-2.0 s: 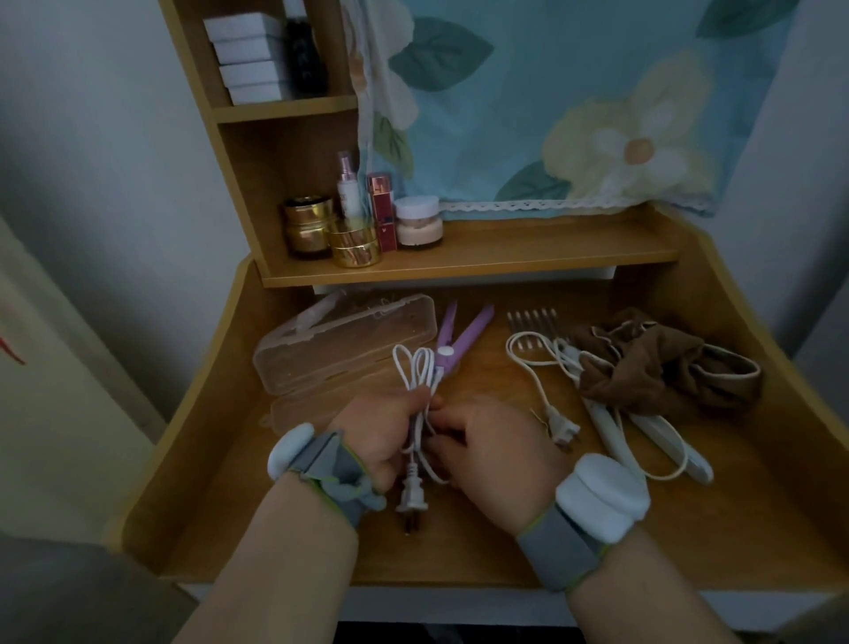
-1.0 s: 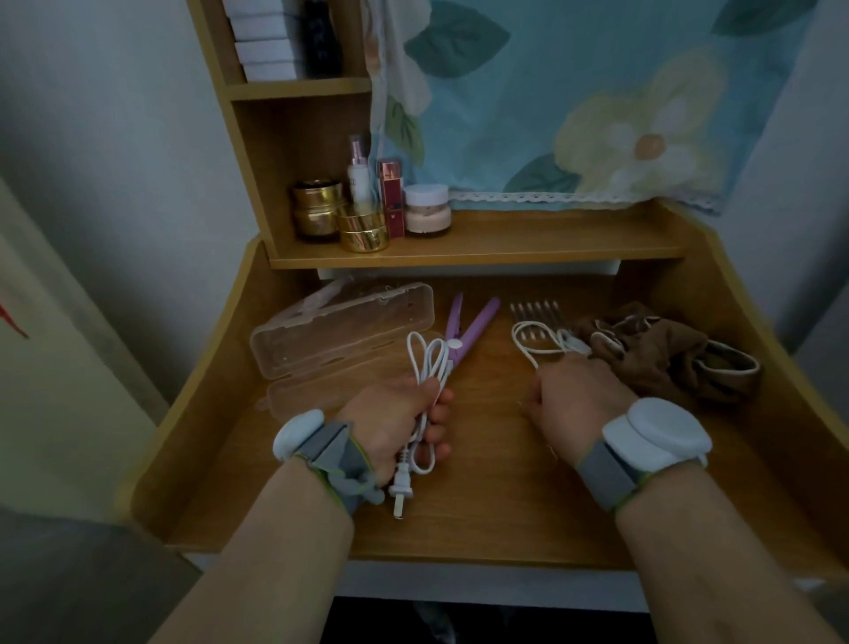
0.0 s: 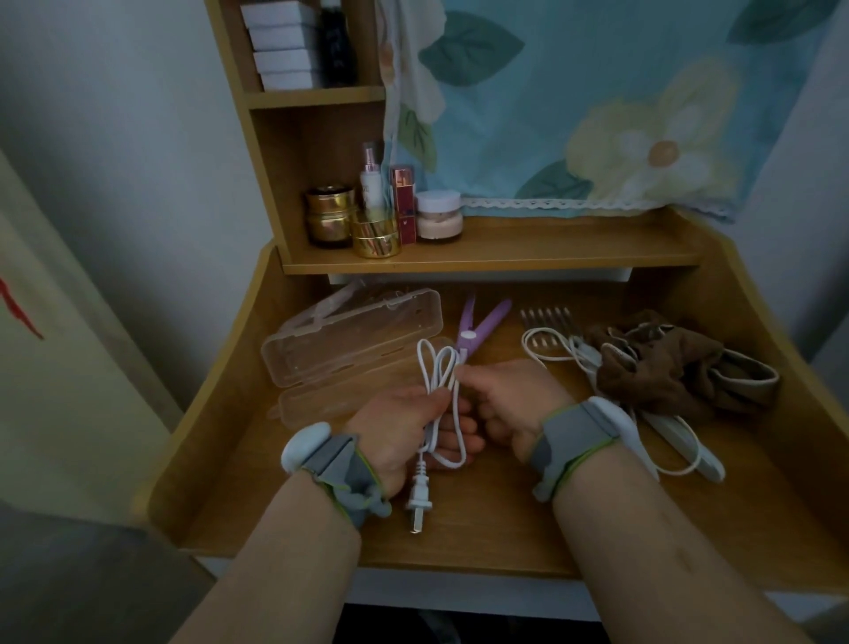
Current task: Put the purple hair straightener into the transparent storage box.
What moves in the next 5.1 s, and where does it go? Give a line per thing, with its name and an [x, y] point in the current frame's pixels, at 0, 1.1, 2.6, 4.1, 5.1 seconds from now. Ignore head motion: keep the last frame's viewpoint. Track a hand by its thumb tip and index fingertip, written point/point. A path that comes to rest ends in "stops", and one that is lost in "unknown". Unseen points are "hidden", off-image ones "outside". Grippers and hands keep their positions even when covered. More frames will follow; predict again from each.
purple hair straightener: [474, 329] [482, 329] [487, 333] [496, 333] [489, 331]
left hand: [451, 388]/[474, 409] [455, 392]/[467, 413] [463, 385]/[464, 426] [472, 396]/[483, 418] [447, 378]/[447, 394]
right hand: [448, 373]/[459, 392] [461, 380]/[464, 392] [464, 396]/[456, 383] [455, 381]/[459, 390] [459, 382]/[460, 391]

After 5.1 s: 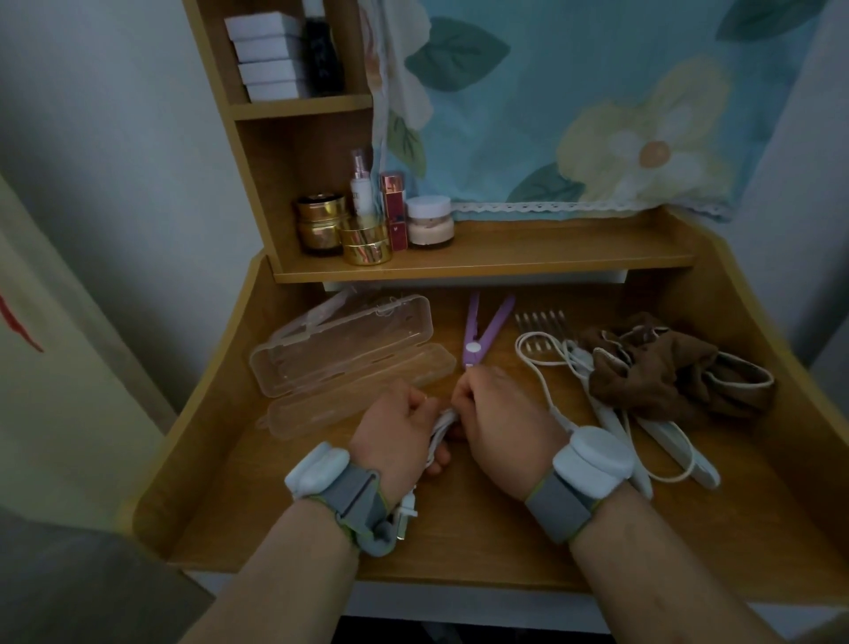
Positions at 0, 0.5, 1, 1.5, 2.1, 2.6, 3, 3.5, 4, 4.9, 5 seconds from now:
purple hair straightener: [479, 337] [482, 337] [482, 340] [486, 343] [496, 335] [450, 338] [450, 332] [399, 341] [393, 337] [323, 318] [329, 297]
transparent storage box: [350, 367] [350, 367] [350, 367] [350, 367] [350, 367] [350, 367] [350, 367] [350, 367] [350, 367] [350, 367] [380, 355]
small white twist tie: hidden hidden [456, 413] [407, 377] [452, 350] hidden hidden hidden hidden hidden hidden
left hand: [436, 385]/[437, 402] [472, 412]/[463, 418] [470, 411]/[468, 387] [418, 377]/[452, 358] [453, 358]/[468, 308] [424, 355]/[440, 341] [427, 370]/[431, 332] [389, 346]/[408, 333] [365, 343]/[399, 336] [346, 300]/[342, 305] [351, 281]/[337, 270]
right hand: [449, 389]/[450, 399] [443, 390]/[437, 392] [512, 354]/[499, 328] [481, 352]/[459, 333] [490, 374]/[456, 307] [438, 407]/[401, 391] [433, 385]/[471, 292] [391, 384]/[401, 332] [393, 381]/[396, 321] [400, 372]/[384, 341] [415, 393]/[406, 374]

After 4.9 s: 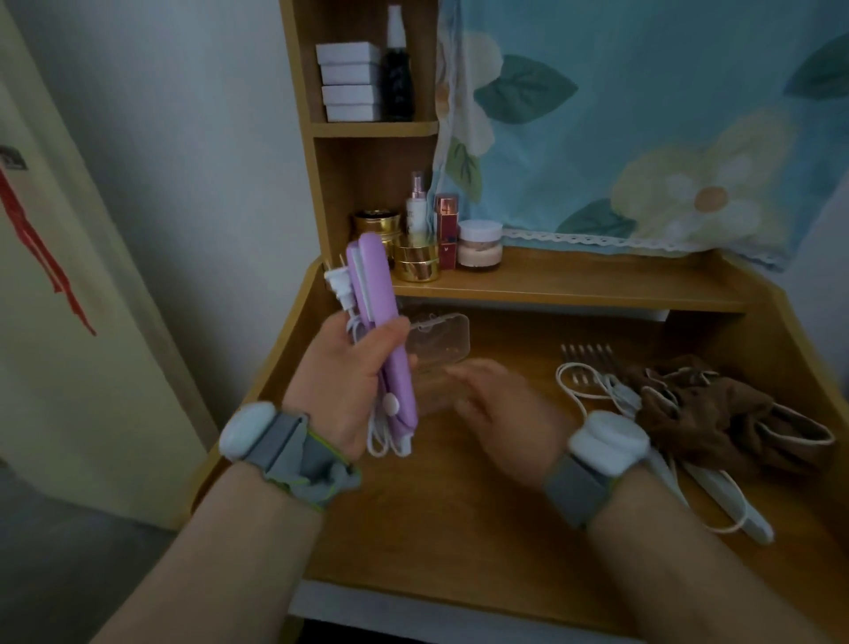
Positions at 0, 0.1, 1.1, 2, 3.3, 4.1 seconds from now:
purple hair straightener: [385, 332] [393, 312] [499, 434] [487, 435] [486, 429] [482, 429]
transparent storage box: [427, 361] [423, 371] [475, 399] [469, 401] [482, 397] [481, 397]
left hand: [410, 317]/[403, 321] [417, 299]/[401, 286] [486, 430]/[495, 350] [469, 452]/[462, 382] [427, 398]/[450, 382] [423, 400]/[434, 394]
right hand: [449, 391]/[434, 359] [458, 413]/[448, 392] [507, 426]/[509, 344] [510, 426]/[512, 411] [530, 433]/[501, 369] [523, 421]/[487, 385]

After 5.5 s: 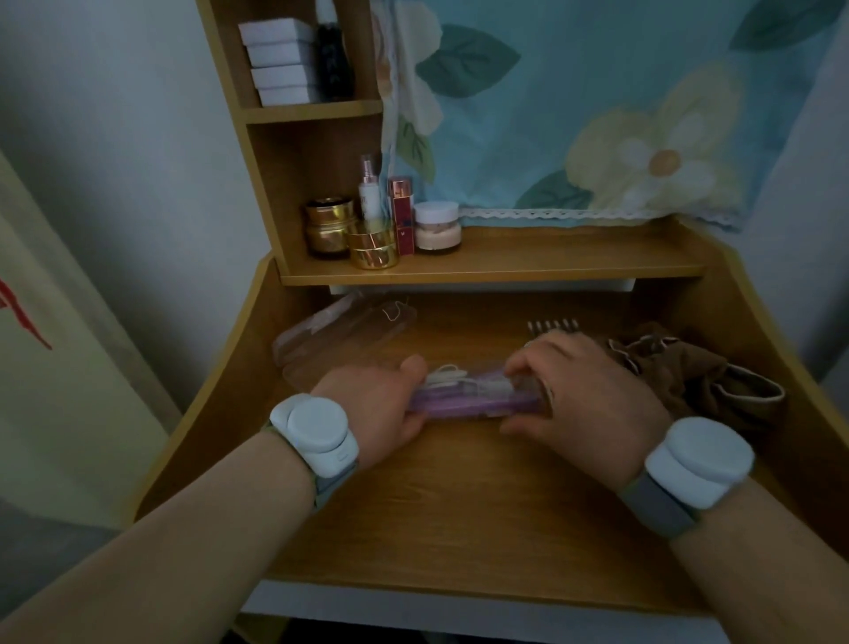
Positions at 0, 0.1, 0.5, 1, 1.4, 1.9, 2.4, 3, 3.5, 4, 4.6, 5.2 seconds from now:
purple hair straightener: [471, 401] [464, 405] [460, 399] [451, 385] [446, 385] [444, 385] [445, 389] [447, 370] [451, 402] [443, 410] [448, 390] [450, 397]
transparent storage box: [467, 394] [462, 397] [459, 392] [450, 380] [443, 381] [439, 381] [438, 385] [440, 371] [443, 399] [441, 403] [444, 388] [442, 395]
left hand: [438, 399]/[427, 364] [440, 407]/[430, 372] [437, 396]/[433, 364] [433, 387]/[429, 347] [413, 404]/[426, 348] [403, 399]/[411, 350] [380, 410]/[379, 368] [358, 395]/[357, 352] [402, 403]/[395, 380] [396, 404]/[395, 398] [388, 351]/[388, 365] [408, 369]/[411, 363]
right hand: [492, 414]/[486, 363] [490, 431]/[464, 349] [490, 411]/[469, 362] [483, 385]/[466, 345] [485, 386]/[467, 346] [486, 386]/[470, 353] [491, 388]/[476, 352] [501, 372]/[487, 341] [491, 410]/[484, 369] [492, 395]/[484, 381] [475, 408]/[474, 345] [465, 384]/[463, 372]

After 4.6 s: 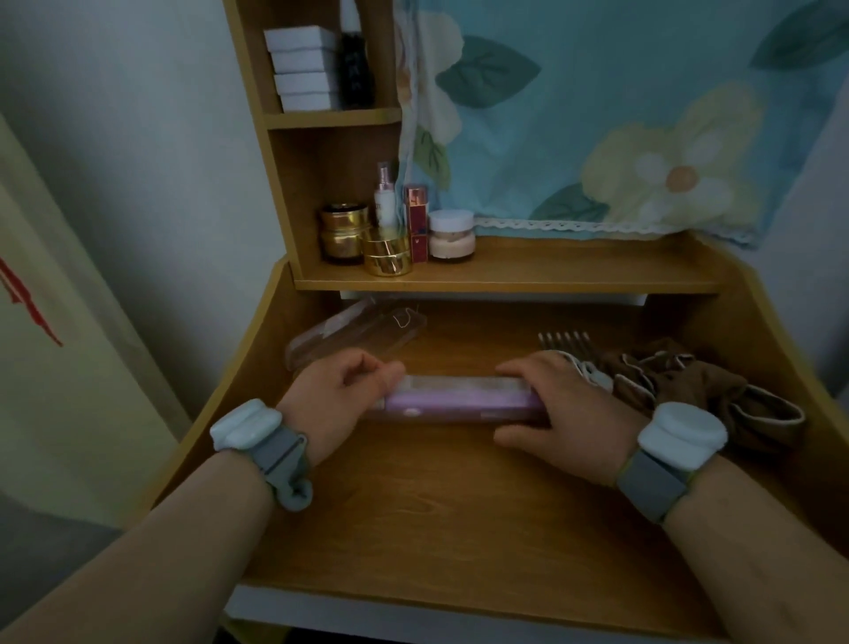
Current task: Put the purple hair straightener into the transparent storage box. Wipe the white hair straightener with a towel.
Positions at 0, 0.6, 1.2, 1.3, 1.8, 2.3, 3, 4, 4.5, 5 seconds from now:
purple hair straightener: [462, 400] [464, 407] [473, 384] [483, 380] [474, 346] [371, 336] [350, 356] [334, 355] stops
transparent storage box: [458, 398] [456, 405] [465, 384] [475, 380] [457, 343] [368, 337] [343, 355] [327, 358] stops
transparent box with pink label: [353, 332] [353, 332] [352, 334] [357, 336] [420, 360] [460, 313] [446, 355] [386, 342] stops
white hair straightener: [600, 378] [600, 378] [600, 378] [600, 378] [600, 378] [600, 378] [600, 378] [600, 378] [600, 378] [582, 446]
brown towel: [700, 385] [700, 385] [700, 385] [700, 385] [700, 385] [700, 385] [700, 385] [700, 385] [679, 391] [669, 400]
left hand: [402, 359]/[401, 372] [422, 377]/[423, 371] [348, 361]/[318, 308] [343, 361]/[332, 333] [424, 401]/[409, 356] [343, 317]/[373, 339] [377, 397]/[352, 341] [496, 378]/[496, 333] [630, 428]/[612, 400] [564, 435]/[548, 391]
right hand: [488, 419]/[488, 355] [479, 394]/[476, 381] [484, 384]/[491, 359] [502, 370]/[493, 384] [495, 337]/[484, 331] [377, 311]/[397, 315] [421, 386]/[430, 368] [556, 367]/[547, 351] [653, 408]/[671, 403] [687, 349]/[654, 379]

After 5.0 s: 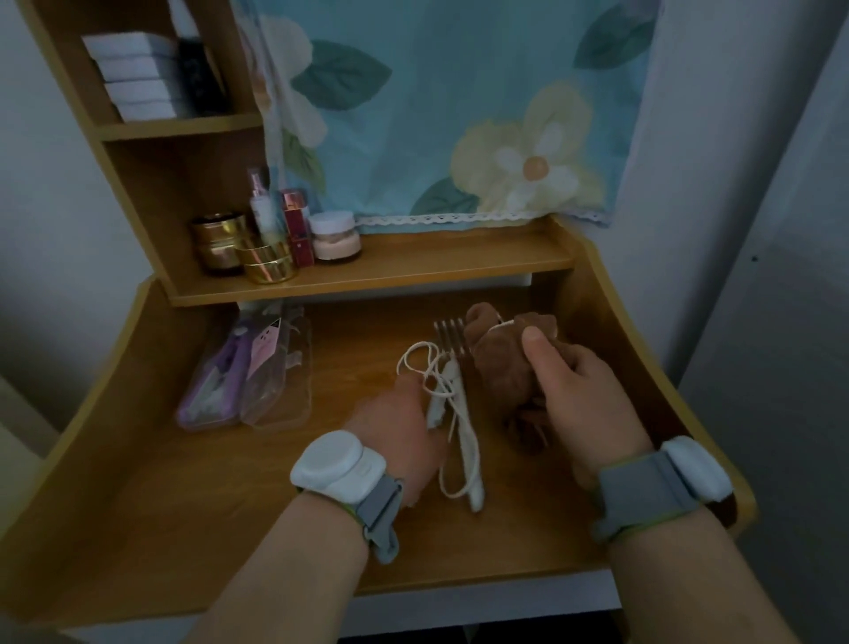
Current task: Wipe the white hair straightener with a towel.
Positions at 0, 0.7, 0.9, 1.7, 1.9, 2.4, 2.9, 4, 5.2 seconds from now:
white hair straightener: [455, 422] [358, 405] [323, 397] [279, 378] [287, 358] [190, 302] [295, 374] [296, 369] [305, 385]
brown towel: [515, 369] [473, 379] [487, 371] [419, 370] [428, 365] [400, 351] [444, 354] [442, 377] [457, 381]
left hand: [443, 415]/[430, 376] [389, 418]/[370, 356] [372, 400]/[345, 342] [286, 355]/[308, 325] [268, 349]/[281, 325] [308, 314]/[328, 327] [306, 358]/[324, 357] [325, 349]/[336, 350] [372, 407]/[371, 386]
right hand: [525, 322]/[515, 352] [438, 396]/[456, 384] [492, 333]/[479, 346] [405, 309]/[410, 352] [408, 325]/[410, 335] [380, 369]/[372, 327] [419, 323]/[421, 309] [430, 387]/[417, 352] [423, 404]/[436, 355]

